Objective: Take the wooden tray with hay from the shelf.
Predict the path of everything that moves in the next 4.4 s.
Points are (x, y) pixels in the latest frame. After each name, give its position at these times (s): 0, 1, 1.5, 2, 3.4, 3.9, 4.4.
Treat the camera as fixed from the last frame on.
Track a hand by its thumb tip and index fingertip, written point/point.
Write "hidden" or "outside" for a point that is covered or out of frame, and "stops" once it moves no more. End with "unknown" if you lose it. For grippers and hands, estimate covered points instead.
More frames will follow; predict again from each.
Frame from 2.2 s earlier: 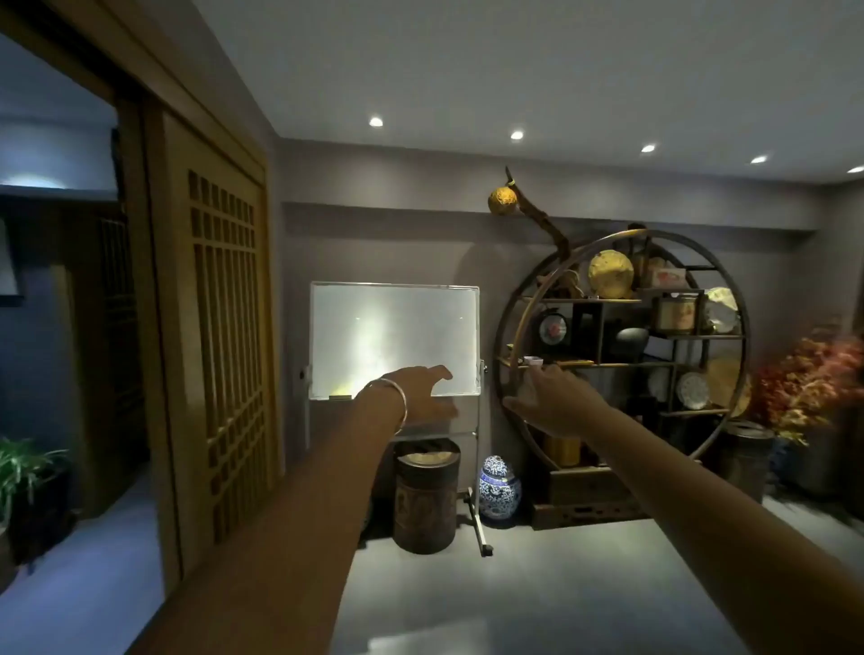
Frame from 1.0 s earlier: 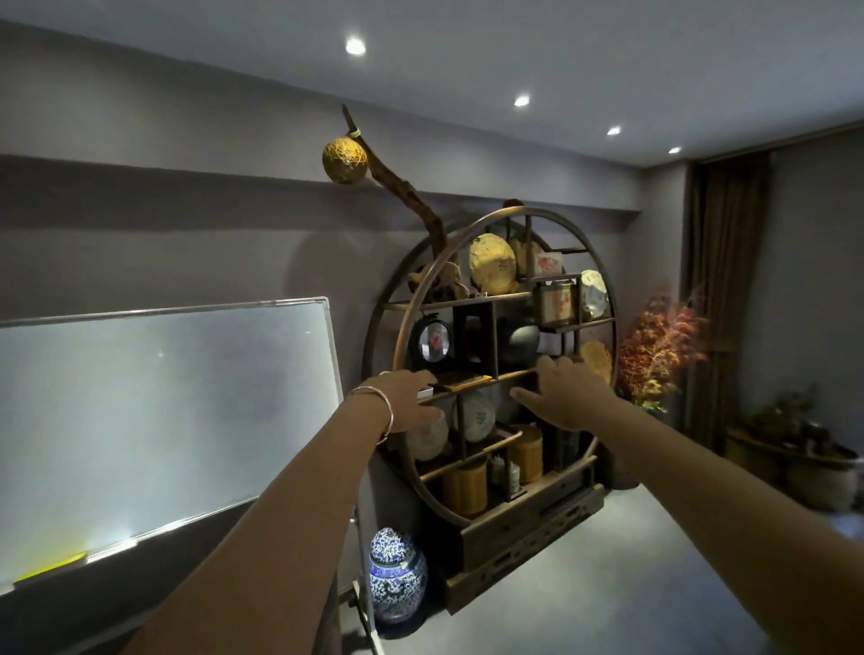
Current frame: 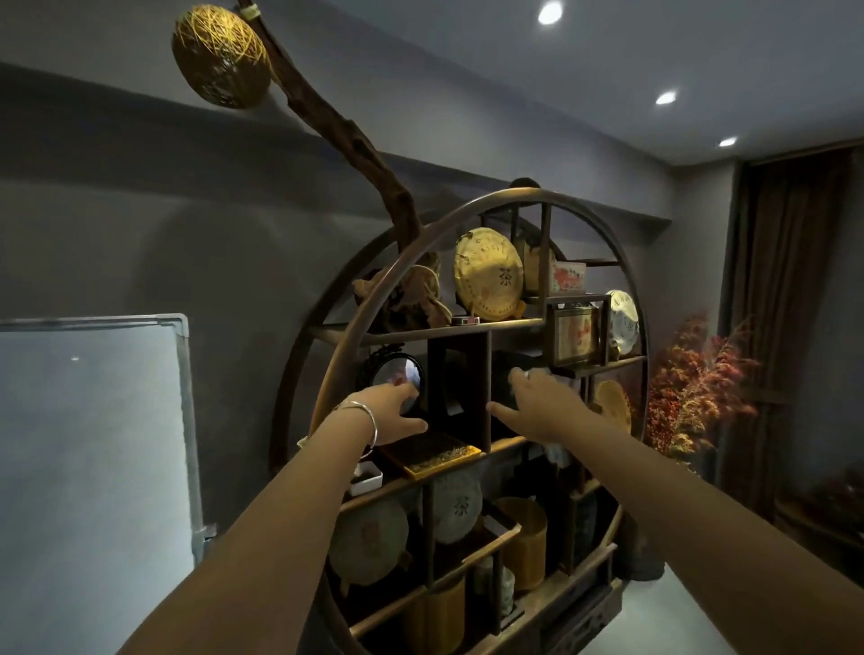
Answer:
square wooden tray: (427, 452) (427, 452) (427, 452) (429, 453) (439, 478) (450, 492) (454, 489)
bunch of dried hay: (432, 455) (432, 455) (432, 455) (430, 452) (440, 476) (450, 490) (455, 487)
left hand: (426, 423)/(418, 389) (430, 437)/(420, 419) (413, 470)/(411, 480) (411, 473)/(421, 487) (404, 484)/(419, 492) (415, 486)/(422, 489) (417, 482)/(426, 488)
right hand: (488, 402)/(511, 376) (462, 422)/(461, 408) (479, 451)/(484, 458) (477, 453)/(476, 461) (480, 456)/(472, 466) (482, 458)/(475, 469) (491, 458)/(485, 472)

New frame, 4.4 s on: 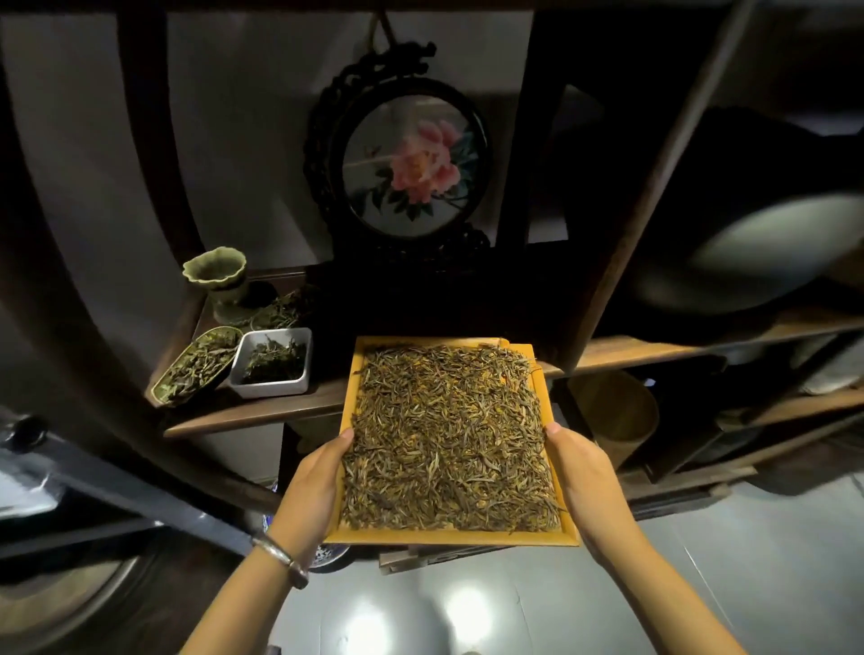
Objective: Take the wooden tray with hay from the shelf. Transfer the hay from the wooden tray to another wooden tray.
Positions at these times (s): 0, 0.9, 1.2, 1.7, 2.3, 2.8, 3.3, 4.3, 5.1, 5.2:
square wooden tray: (450, 439) outside hidden hidden hidden hidden hidden hidden hidden hidden
bunch of dried hay: (450, 439) outside hidden hidden hidden hidden hidden hidden hidden hidden
left hand: (351, 430)/(378, 435) outside unknown

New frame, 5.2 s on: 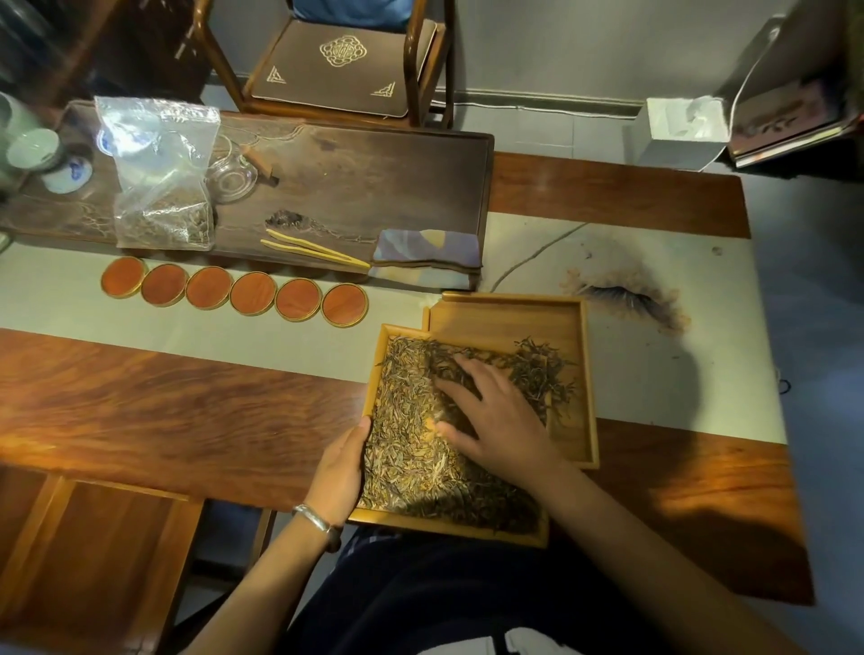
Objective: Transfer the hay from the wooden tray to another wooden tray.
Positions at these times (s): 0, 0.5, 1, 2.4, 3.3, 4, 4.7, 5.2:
bunch of dried hay: (441, 447) (448, 453) (440, 459) (442, 467) (445, 472) (444, 469) (442, 466) (420, 471)
left hand: (367, 417)/(385, 418) (363, 417)/(384, 419) (355, 424)/(378, 419) (362, 419)/(383, 417) (363, 419)/(387, 421) (357, 418)/(367, 412) (359, 417)/(376, 416) (355, 422)/(368, 421)
right hand: (440, 422)/(439, 375) (495, 402)/(480, 374) (509, 379)/(502, 355) (528, 363)/(527, 347) (498, 399)/(489, 379) (518, 381)/(521, 357) (490, 419)/(493, 372) (509, 389)/(510, 360)

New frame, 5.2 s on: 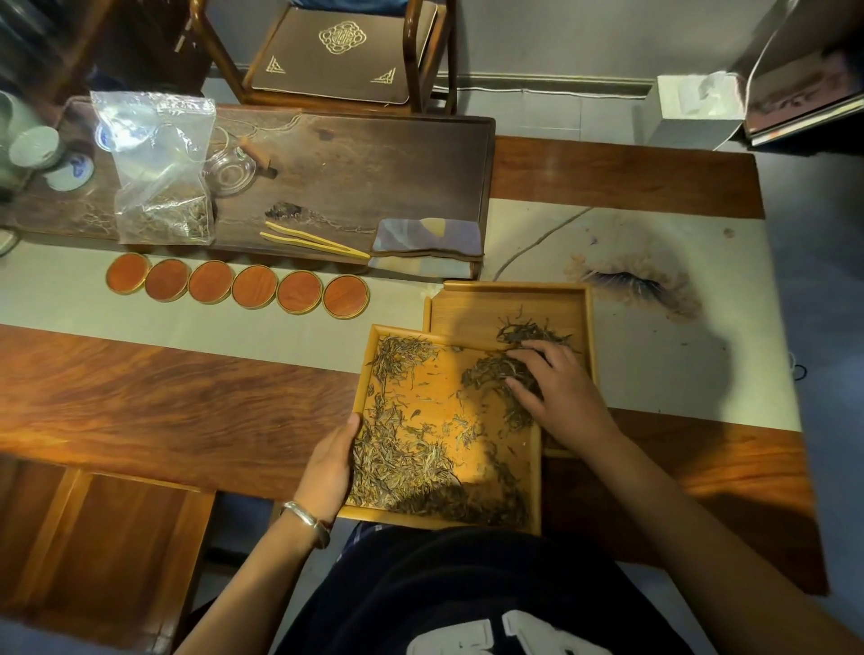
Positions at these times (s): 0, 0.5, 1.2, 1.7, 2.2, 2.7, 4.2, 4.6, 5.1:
bunch of dried hay: (423, 462) (411, 458) (416, 461) (410, 463) (416, 463) (423, 471) (539, 350) (529, 348) (550, 357)
right hand: (511, 379)/(512, 350) (538, 352)/(529, 333) (512, 372)/(520, 333) (514, 347)/(513, 329) (419, 400)/(403, 363) (516, 373)/(510, 353) (501, 379)/(500, 357) (510, 364)/(509, 345) (492, 440)/(491, 419)

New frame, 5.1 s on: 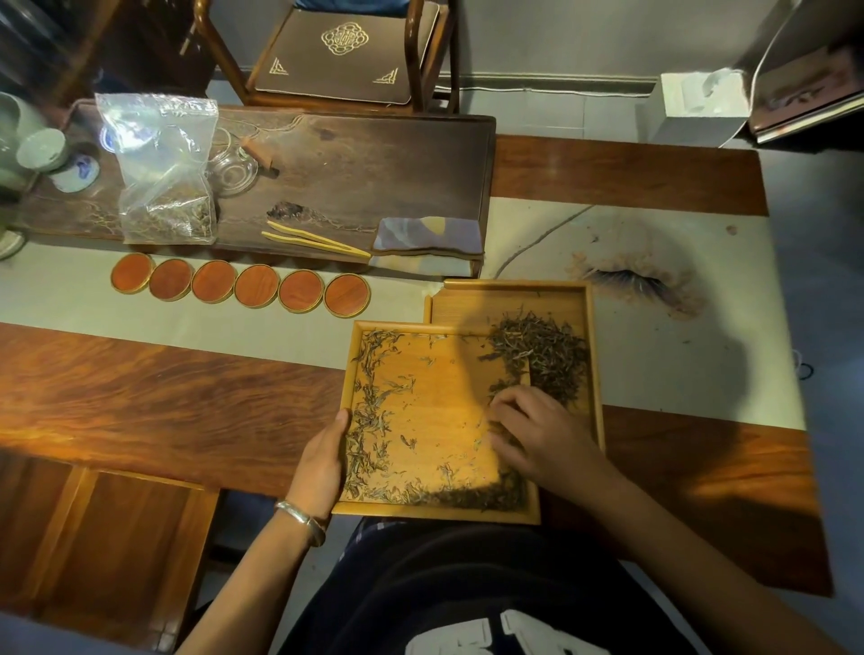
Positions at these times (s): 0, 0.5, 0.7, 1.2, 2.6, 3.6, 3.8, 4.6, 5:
left hand: (345, 409)/(367, 414) (346, 418)/(371, 425) (343, 420)/(368, 427) (357, 412)/(384, 418) (357, 412)/(385, 421) (353, 399)/(381, 410) (358, 400)/(388, 406) (353, 407)/(379, 417) (349, 409)/(376, 418)
right hand: (491, 438)/(490, 417) (512, 367)/(508, 352) (522, 357)/(520, 346) (390, 411)/(383, 384) (396, 388)/(389, 353) (416, 473)/(408, 443) (379, 472)/(367, 455) (519, 380)/(516, 358) (539, 348)/(537, 330)

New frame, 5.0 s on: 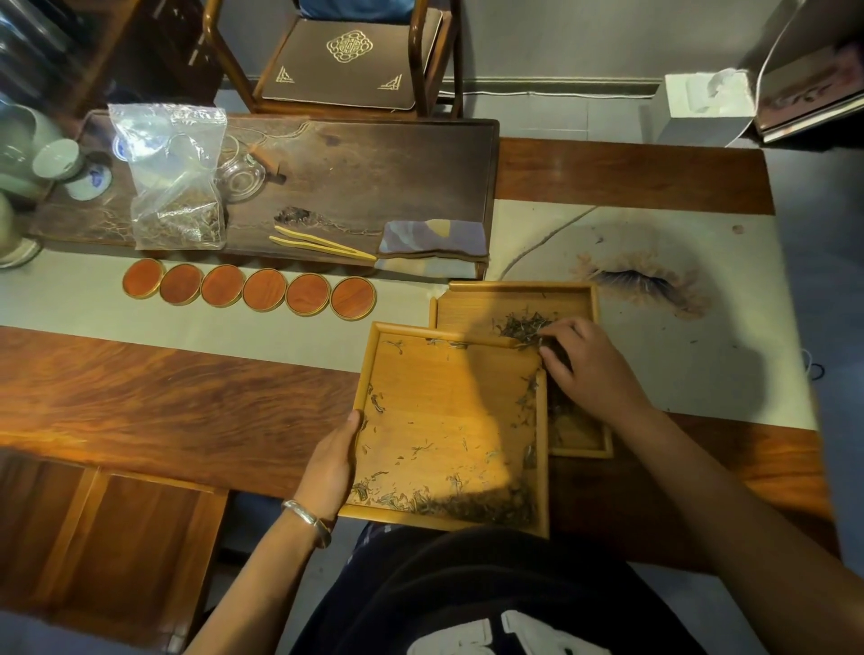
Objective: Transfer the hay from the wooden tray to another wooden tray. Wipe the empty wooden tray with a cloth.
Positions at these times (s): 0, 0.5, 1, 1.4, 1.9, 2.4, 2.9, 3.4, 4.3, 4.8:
square wooden tray: (451, 428) (452, 427) (448, 429) (453, 414) (445, 391) (452, 383) (493, 382) (488, 409) (481, 414) (474, 413)
folded blue-grey cloth: (432, 249) (432, 249) (432, 249) (432, 249) (413, 244) (429, 208) (411, 338) (463, 350) (432, 352) (497, 355)
left hand: (356, 410)/(383, 419) (356, 411)/(383, 420) (354, 415)/(380, 424) (358, 404)/(384, 410) (350, 387)/(379, 393) (355, 377)/(381, 382) (395, 386)/(418, 376) (391, 399)/(420, 416) (386, 406)/(414, 430) (375, 404)/(405, 414)
right hand: (544, 349)/(542, 331) (532, 393)/(528, 372) (552, 337)/(550, 334) (484, 288)/(487, 283) (403, 274)/(407, 234) (430, 217)/(426, 204) (400, 346)/(401, 323) (454, 347)/(452, 330) (419, 340)/(418, 331) (486, 335)/(487, 319)

